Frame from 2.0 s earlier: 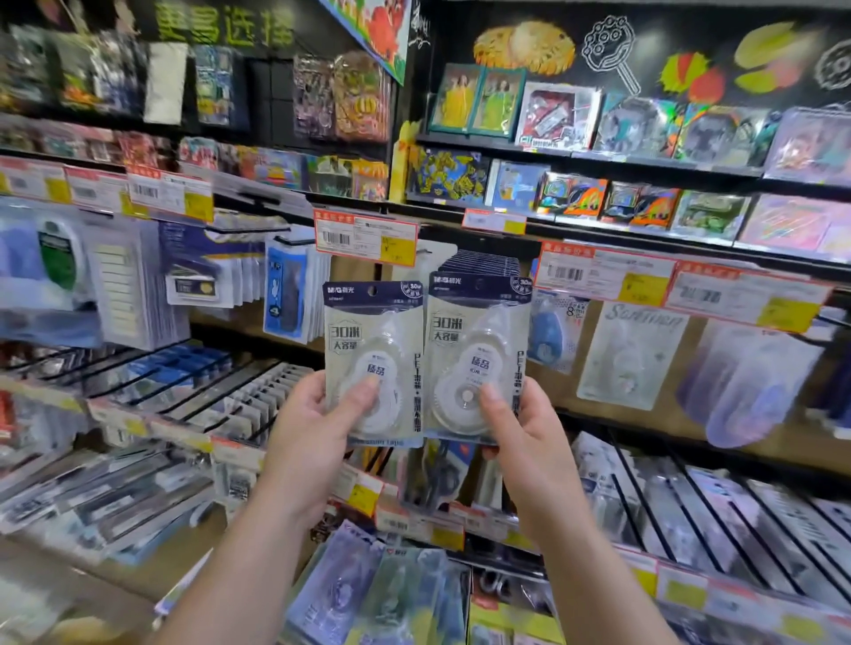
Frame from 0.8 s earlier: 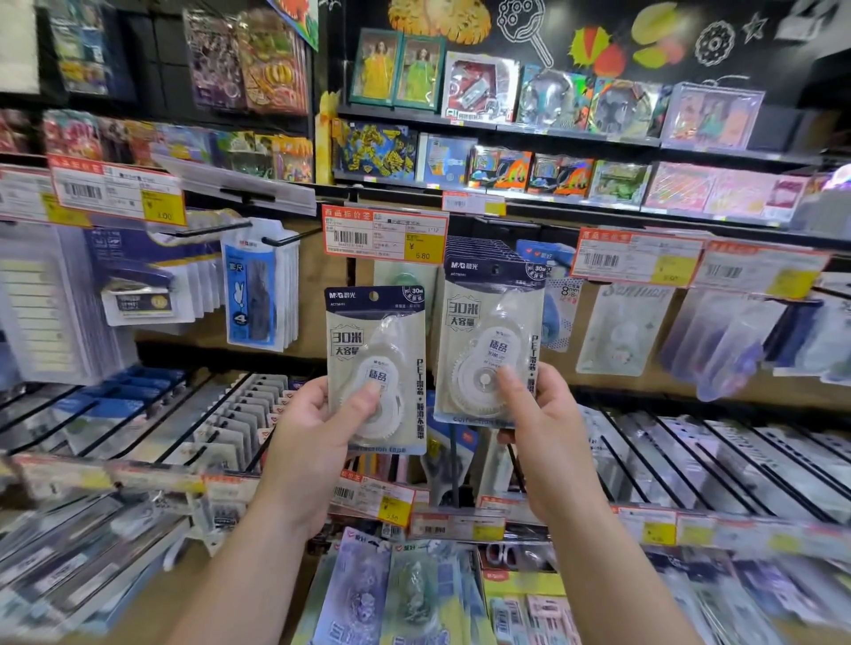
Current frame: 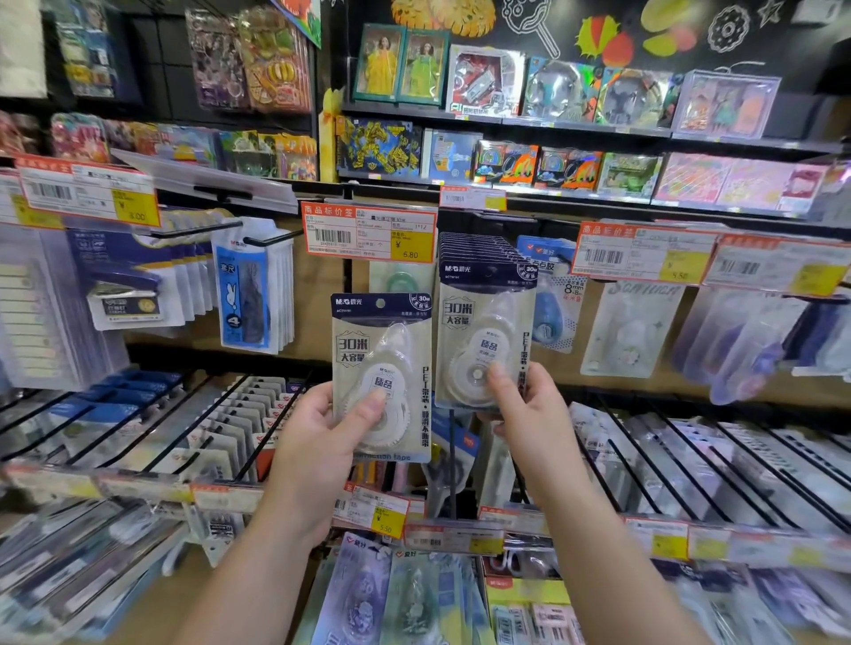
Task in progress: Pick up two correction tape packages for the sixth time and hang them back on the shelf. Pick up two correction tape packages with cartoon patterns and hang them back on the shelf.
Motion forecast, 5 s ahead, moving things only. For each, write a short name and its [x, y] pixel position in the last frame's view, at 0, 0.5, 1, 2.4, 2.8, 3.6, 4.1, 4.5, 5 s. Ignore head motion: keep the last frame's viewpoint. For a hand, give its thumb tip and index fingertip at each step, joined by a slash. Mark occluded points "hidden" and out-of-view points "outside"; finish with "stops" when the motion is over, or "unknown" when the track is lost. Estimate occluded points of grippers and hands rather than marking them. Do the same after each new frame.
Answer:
white correction tape package with navy header: [382, 376] [414, 380] [484, 350] [484, 336] stops
blue cartoon correction tape package: hidden hidden [221, 609] [221, 609] [221, 609] [221, 609] [234, 609] [192, 628] outside
purple cartoon correction tape package: hidden hidden hidden hidden hidden hidden hidden [247, 609] outside
left hand: [382, 398]/[379, 383] [414, 403]/[401, 382] [475, 374]/[460, 353] [475, 372]/[445, 350] [434, 395]/[399, 364] [177, 595]/[171, 559] [228, 613]/[196, 638] [194, 629]/outside outside
right hand: [492, 357]/[490, 360] [505, 368]/[524, 370] [498, 375]/[508, 377] [493, 375]/[516, 359] [488, 390]/[538, 361] [233, 597]/[252, 591] [246, 633]/outside [230, 634]/[249, 642] outside

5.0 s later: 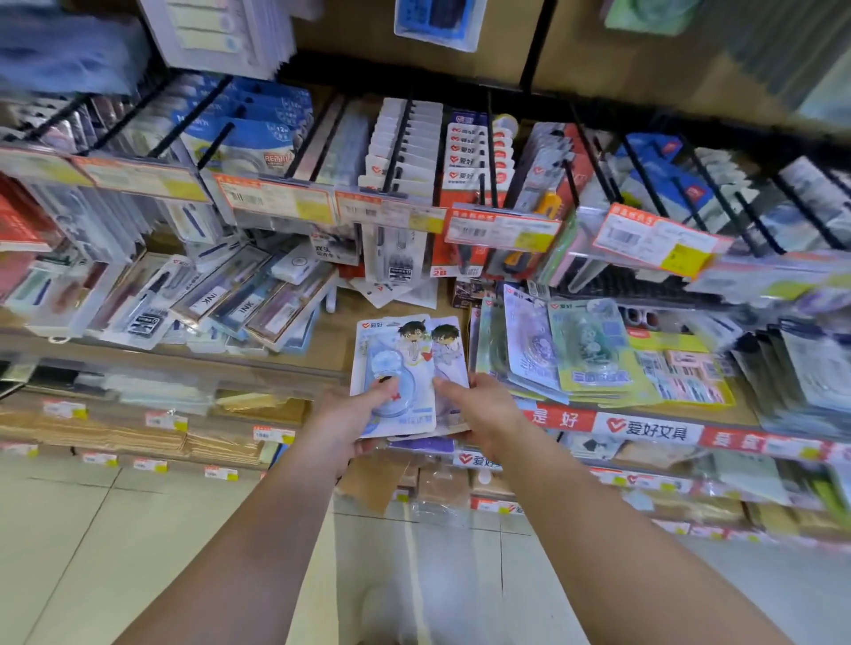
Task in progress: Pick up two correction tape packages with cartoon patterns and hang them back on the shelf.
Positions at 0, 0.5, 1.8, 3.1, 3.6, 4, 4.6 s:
blue cartoon correction tape package: [394, 376] [647, 461] outside outside outside outside outside
purple cartoon correction tape package: [449, 366] outside outside outside outside outside outside
left hand: [401, 377]/[385, 391] [661, 493]/[644, 492] outside outside outside outside outside
right hand: [434, 382]/[441, 384] [764, 521]/[753, 502] outside outside outside outside outside

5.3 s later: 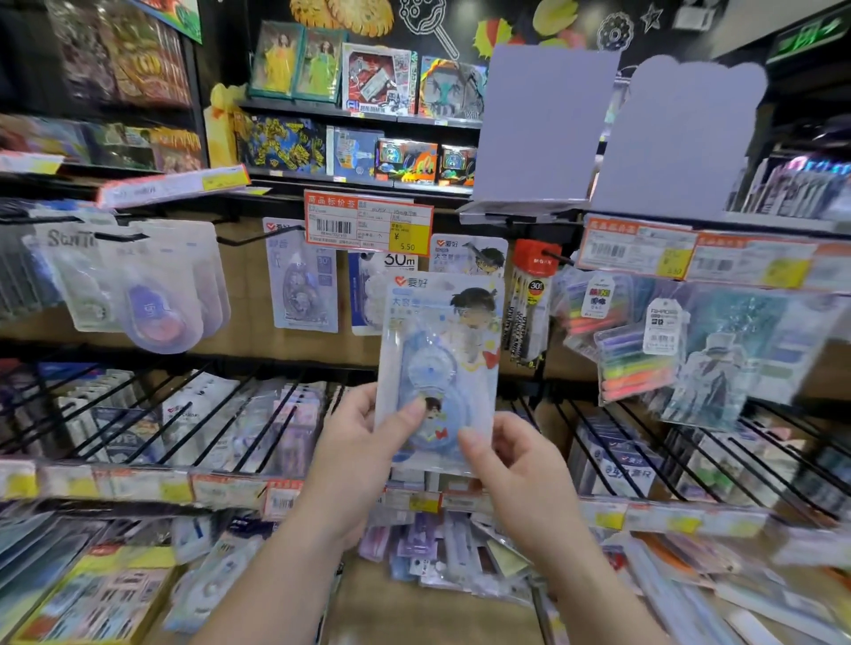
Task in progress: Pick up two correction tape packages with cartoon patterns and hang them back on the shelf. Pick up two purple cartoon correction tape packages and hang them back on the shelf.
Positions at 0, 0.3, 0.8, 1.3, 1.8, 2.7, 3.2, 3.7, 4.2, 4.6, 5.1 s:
blue cartoon correction tape package: [437, 372] [485, 357] [487, 347] [484, 337] [477, 325] [469, 296] stops
left hand: [421, 402]/[413, 388] [464, 387]/[453, 372] [472, 367]/[456, 358] [461, 388]/[447, 382] [456, 367]/[433, 363] [454, 336]/[420, 332] [456, 334]/[423, 333] [382, 389]/[352, 371] outside outside outside
right hand: [457, 427]/[454, 434] [504, 413]/[494, 417] [508, 396]/[499, 399] [505, 390]/[505, 404] [496, 369]/[499, 383] [485, 337]/[495, 353] [487, 332]/[498, 341] [413, 389]/[443, 378] outside outside outside

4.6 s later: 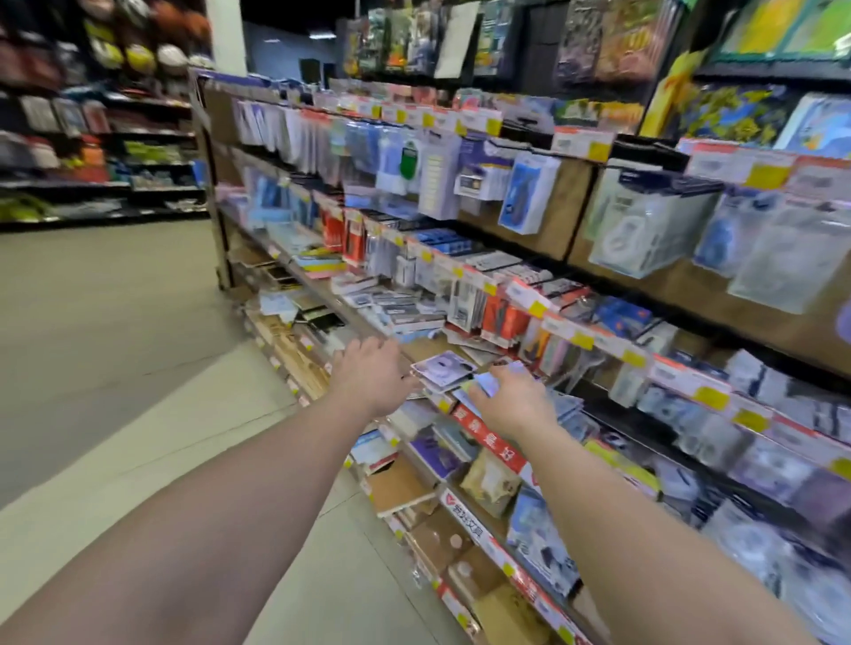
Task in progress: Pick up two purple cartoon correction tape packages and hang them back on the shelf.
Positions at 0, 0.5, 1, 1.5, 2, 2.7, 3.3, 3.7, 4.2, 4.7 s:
purple cartoon correction tape package: [443, 370] [443, 370] [443, 370] [443, 370] [434, 366] [424, 356] [502, 404] [654, 511] outside outside
purple cartoon correction tape package: hidden hidden hidden hidden [442, 340] [431, 327] [502, 395] [653, 548] outside outside
left hand: [422, 374]/[393, 350] [436, 356]/[416, 344] [432, 344]/[421, 331] [436, 356]/[425, 354] [432, 359]/[422, 361] [421, 349]/[421, 351] [491, 399]/[490, 387] [626, 512]/[625, 483] outside outside
right hand: [469, 385]/[494, 378] [475, 371]/[495, 367] [456, 344]/[466, 342] [439, 364]/[458, 366] [443, 372]/[454, 377] [423, 358]/[437, 358] [488, 421]/[506, 430] [639, 560]/[659, 573] outside outside

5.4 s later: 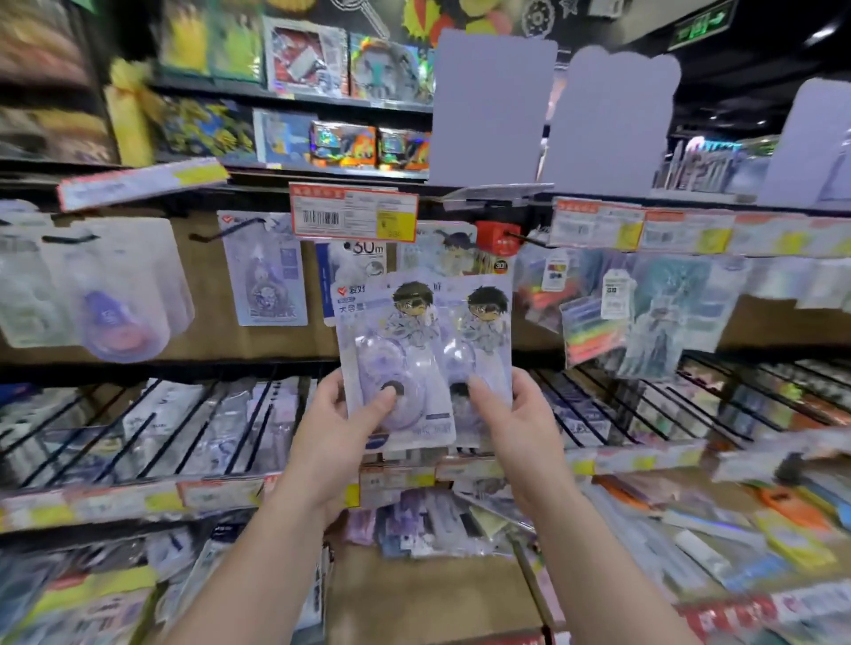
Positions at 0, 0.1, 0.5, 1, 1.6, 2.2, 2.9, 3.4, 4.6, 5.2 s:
purple cartoon correction tape package: [394, 362] [388, 354] [382, 341] [379, 347] [377, 356] [371, 352] [389, 355] [457, 331] [456, 307] [443, 288]
purple cartoon correction tape package: [473, 354] [475, 347] [486, 323] [477, 322] [467, 311] [446, 288] [449, 278] [449, 278] hidden hidden
left hand: [397, 382]/[374, 361] [399, 375]/[372, 355] [386, 369]/[365, 344] [389, 379]/[362, 350] [383, 386]/[358, 359] [379, 378]/[351, 353] [393, 382]/[369, 360] [459, 361]/[433, 342] [444, 356]/[416, 358] [436, 331]/[402, 341]
right hand: [472, 374]/[471, 365] [473, 369]/[473, 359] [488, 340]/[486, 330] [485, 338]/[484, 335] [482, 351]/[478, 377] [457, 326]/[452, 346] [453, 372]/[448, 380] [483, 381]/[485, 405] [482, 352]/[484, 363] [464, 330]/[473, 340]

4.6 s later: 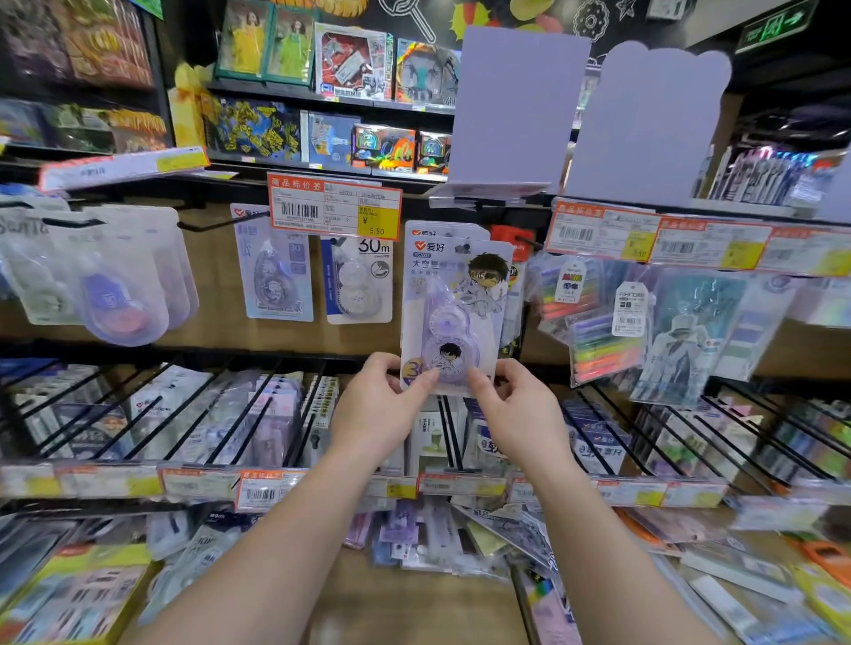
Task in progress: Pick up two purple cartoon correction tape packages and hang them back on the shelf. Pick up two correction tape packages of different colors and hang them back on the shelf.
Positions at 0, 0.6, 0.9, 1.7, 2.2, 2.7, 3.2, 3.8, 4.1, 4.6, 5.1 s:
purple cartoon correction tape package: [455, 313] [447, 292] [446, 292] [446, 290] [446, 290] hidden hidden hidden hidden hidden hidden
left hand: [436, 363]/[409, 363] [435, 336]/[401, 344] [432, 332]/[398, 342] [382, 377]/[347, 354] outside outside outside outside outside outside outside
right hand: [476, 362]/[479, 373] [464, 338]/[475, 348] [462, 335]/[474, 348] [418, 373]/[459, 348] outside/[54, 389] outside outside outside outside outside outside

